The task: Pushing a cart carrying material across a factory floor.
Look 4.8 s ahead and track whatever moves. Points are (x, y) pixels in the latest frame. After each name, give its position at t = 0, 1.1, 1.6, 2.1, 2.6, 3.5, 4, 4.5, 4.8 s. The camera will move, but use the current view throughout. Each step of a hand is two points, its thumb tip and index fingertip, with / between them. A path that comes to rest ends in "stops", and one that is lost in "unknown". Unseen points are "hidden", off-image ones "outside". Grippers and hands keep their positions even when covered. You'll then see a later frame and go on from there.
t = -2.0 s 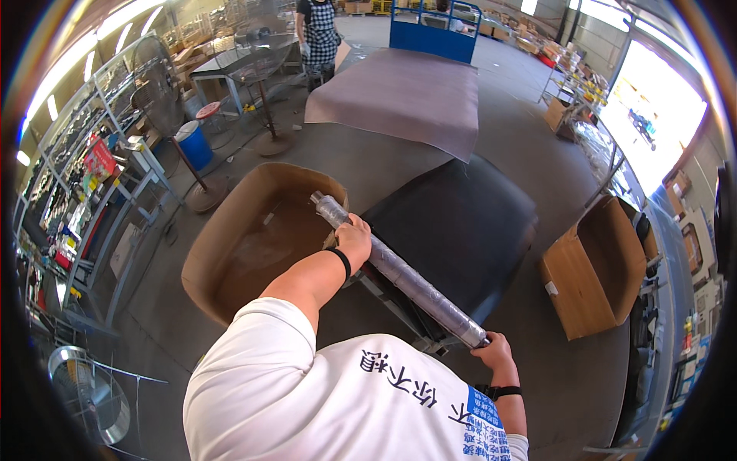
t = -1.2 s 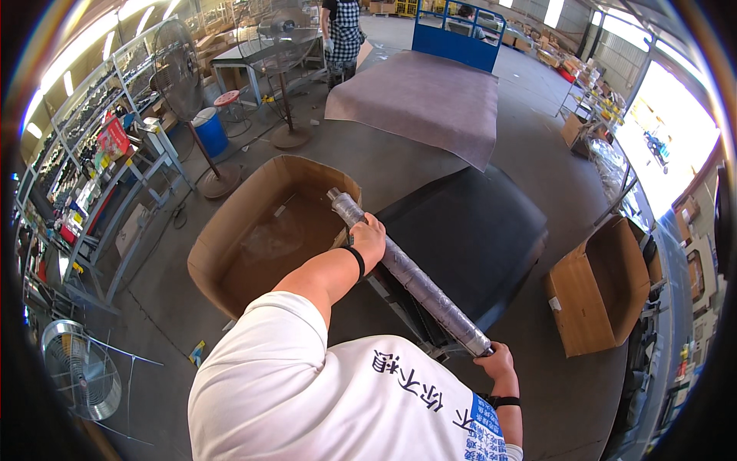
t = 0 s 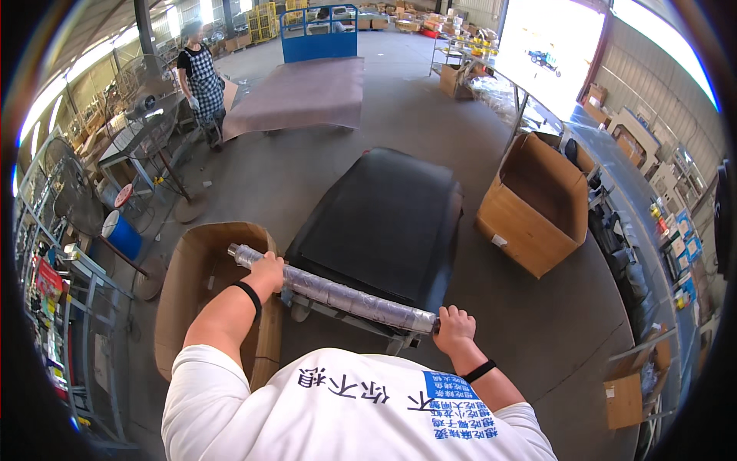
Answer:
platform cart loaded with black mats: (371, 244) (375, 214) (385, 175) (393, 147) (387, 122) (368, 89) (343, 74) (334, 59) (330, 53)
left hand: (275, 287)/(274, 262) (289, 255)/(291, 238) (319, 209)/(320, 200) (347, 162)/(346, 157) (355, 129)/(355, 126) (249, 64)/(234, 64) (285, 86)/(278, 88) (277, 88)/(271, 91) (269, 82)/(262, 85)
right hand: (437, 334)/(443, 316) (466, 296)/(463, 287) (478, 251)/(476, 242) (476, 203)/(477, 196) (446, 147)/(448, 143) (379, 90)/(379, 88) (348, 70)/(347, 68) (331, 65)/(330, 64) (325, 63)/(325, 62)

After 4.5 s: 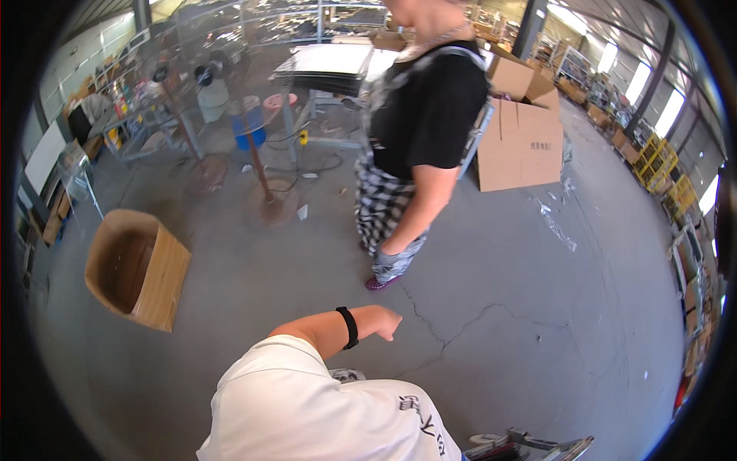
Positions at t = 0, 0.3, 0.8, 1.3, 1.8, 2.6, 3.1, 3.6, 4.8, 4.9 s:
platform cart loaded with black mats: (530, 449) (573, 417) (607, 380) (625, 344) (636, 322) (629, 325) (633, 333) (642, 327) (647, 294) (648, 290)
left hand: (387, 341)/(397, 320) (444, 300)/(448, 279) (539, 245)/(538, 227) (533, 214)/(521, 207) (575, 194)/(568, 194) (616, 242)/(614, 243) (641, 283)/(644, 292) (649, 308)/(652, 318) (653, 287)/(654, 294) (654, 286)/(655, 291)
right hand: (512, 445)/(519, 441) (546, 410)/(551, 407) (588, 377)/(591, 376) (609, 335)/(611, 335) (617, 317)/(619, 319) (612, 292)/(611, 301) (616, 288)/(613, 293) (613, 271)/(612, 277) (621, 238)/(620, 242) (622, 236)/(621, 240)

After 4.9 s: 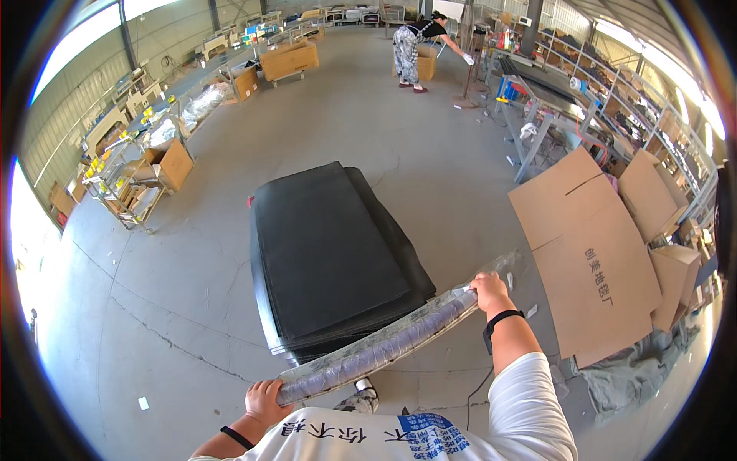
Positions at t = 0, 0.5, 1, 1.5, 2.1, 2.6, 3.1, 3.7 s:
platform cart loaded with black mats: (337, 269) (337, 308) (290, 347) (233, 358) (204, 329) (173, 310) (176, 274) (194, 218)
left hand: (292, 404)/(281, 384) (282, 439)/(272, 423) (246, 452)/(239, 437) (185, 432)/(180, 421) (140, 385)/(139, 374) (119, 332)/(121, 322) (119, 285)/(122, 275) (144, 221)/(147, 215)
right hand: (479, 292)/(472, 289) (485, 346)/(476, 338) (465, 406)/(457, 394) outside/(386, 450) outside (208, 449)/(213, 441) (176, 396)/(189, 395) (155, 334)/(170, 329)

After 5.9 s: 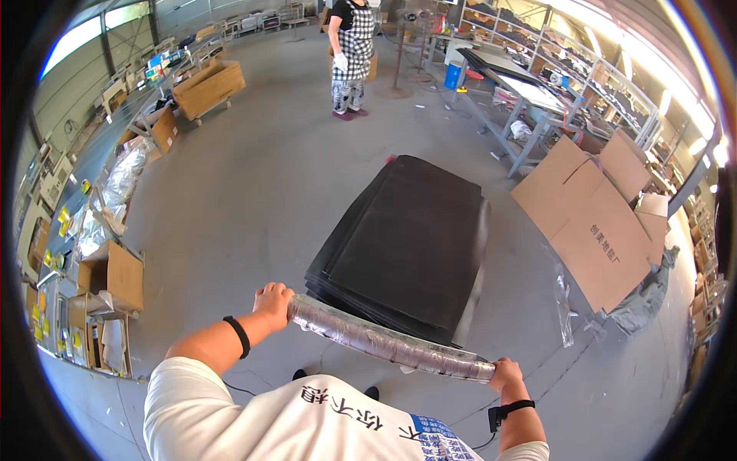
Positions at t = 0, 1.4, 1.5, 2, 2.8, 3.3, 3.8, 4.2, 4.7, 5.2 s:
platform cart loaded with black mats: (401, 256) (342, 206) (338, 200) (345, 172) (336, 161) (324, 152) (318, 133) (332, 132) (317, 100) (319, 77)
left hand: (287, 313)/(290, 296) (254, 226)/(262, 214) (253, 219)/(260, 207) (257, 189)/(265, 181) (260, 166)/(268, 161) (263, 148)/(270, 145) (270, 124)/(276, 122) (266, 123)/(275, 110) (244, 108)/(250, 107) (240, 106)/(242, 107)
right hand: (493, 378)/(490, 368) (418, 354)/(430, 343) (407, 351)/(422, 341) (383, 322)/(401, 314) (363, 297)/(375, 293) (339, 273)/(351, 273) (300, 224)/(316, 228) (273, 182)/(297, 194) (275, 130)/(283, 135) (288, 94)/(294, 101)

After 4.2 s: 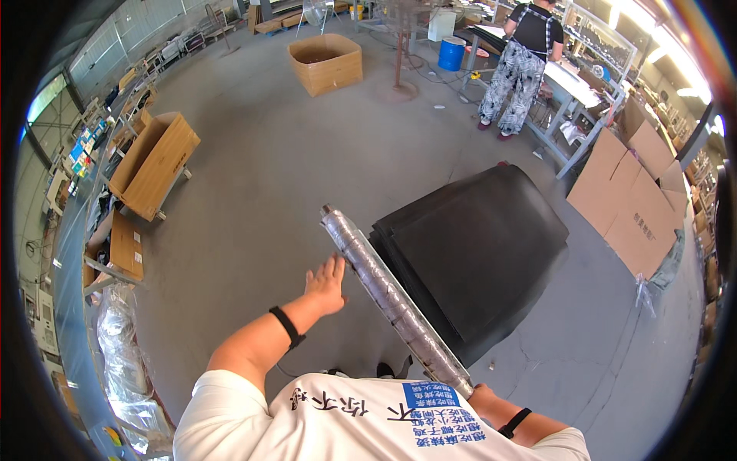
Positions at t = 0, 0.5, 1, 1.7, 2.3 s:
platform cart loaded with black mats: (458, 267) (405, 209) (371, 145) (352, 106) (340, 90)
left hand: (344, 298)/(340, 260) (254, 252)/(259, 236) (231, 229)/(231, 223) (209, 176)/(208, 181) (186, 165)/(183, 174)
right hand: (452, 409)/(475, 394) (382, 316)/(398, 316) (328, 200)/(341, 205) (304, 110)/(315, 114) (296, 91)/(312, 86)

